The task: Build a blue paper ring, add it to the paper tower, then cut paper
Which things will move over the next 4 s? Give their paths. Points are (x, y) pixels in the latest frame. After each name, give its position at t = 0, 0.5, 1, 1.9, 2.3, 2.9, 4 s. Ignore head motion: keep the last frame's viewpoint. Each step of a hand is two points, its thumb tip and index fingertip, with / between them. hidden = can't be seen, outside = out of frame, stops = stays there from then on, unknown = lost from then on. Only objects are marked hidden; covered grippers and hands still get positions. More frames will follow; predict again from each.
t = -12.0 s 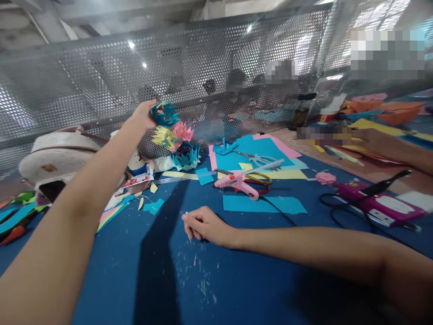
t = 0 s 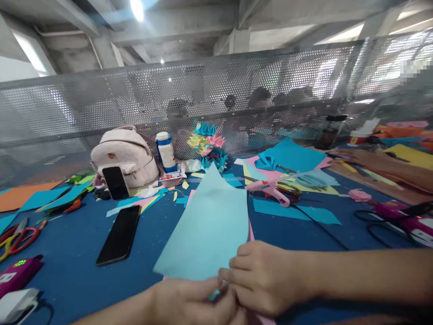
pink paper sheet: (251, 237) (251, 237) (251, 237) (259, 256) (207, 138) hidden hidden
light blue paper sheet: (208, 226) (215, 248) (215, 250) (216, 250) (213, 205) (209, 176) (272, 256)
left hand: (230, 316)/(230, 316) (199, 223)/(200, 207) (200, 209)/(198, 205) (198, 215)/(196, 210) (181, 177)/(177, 174) (182, 173)/(179, 171) (199, 199)/(197, 196)
right hand: (231, 291)/(239, 292) (262, 310)/(237, 290) (266, 225)/(256, 222) (247, 212)/(244, 205) (229, 190)/(220, 189) (224, 181)/(217, 176) (282, 225)/(270, 215)

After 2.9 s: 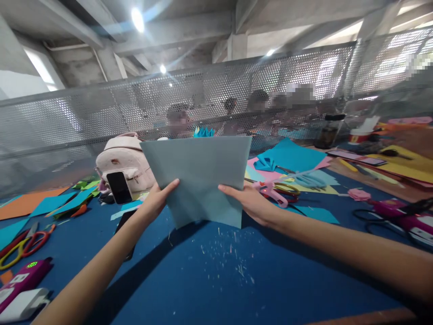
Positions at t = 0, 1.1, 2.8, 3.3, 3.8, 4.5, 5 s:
light blue paper sheet: (201, 179) (266, 254) (214, 259) stops
left hand: (179, 177)/(177, 174) (199, 202)/(197, 198) (216, 234)/(216, 228) (206, 233)/(212, 227) (209, 234)/(217, 232) stops
right hand: (217, 183)/(213, 179) (276, 224)/(266, 215) (183, 246)/(175, 246) (124, 236)/(122, 235) (116, 240)/(139, 204) unknown

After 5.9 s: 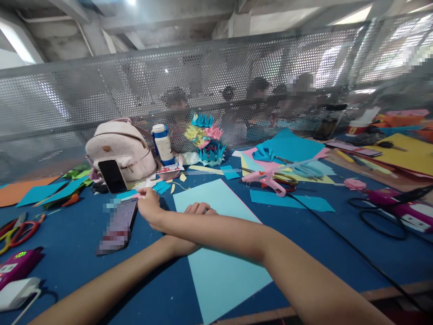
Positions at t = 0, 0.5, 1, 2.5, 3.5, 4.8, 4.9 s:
left hand: (211, 229)/(217, 220) (207, 225)/(216, 218) (195, 201)/(198, 193) (194, 203)/(193, 184) (200, 189)/(204, 182) (200, 194)/(207, 185) (200, 194)/(207, 186)
right hand: (139, 202)/(138, 192) (150, 212)/(137, 212) (227, 202)/(225, 206) (228, 207)/(223, 217) (232, 214)/(225, 222) stops

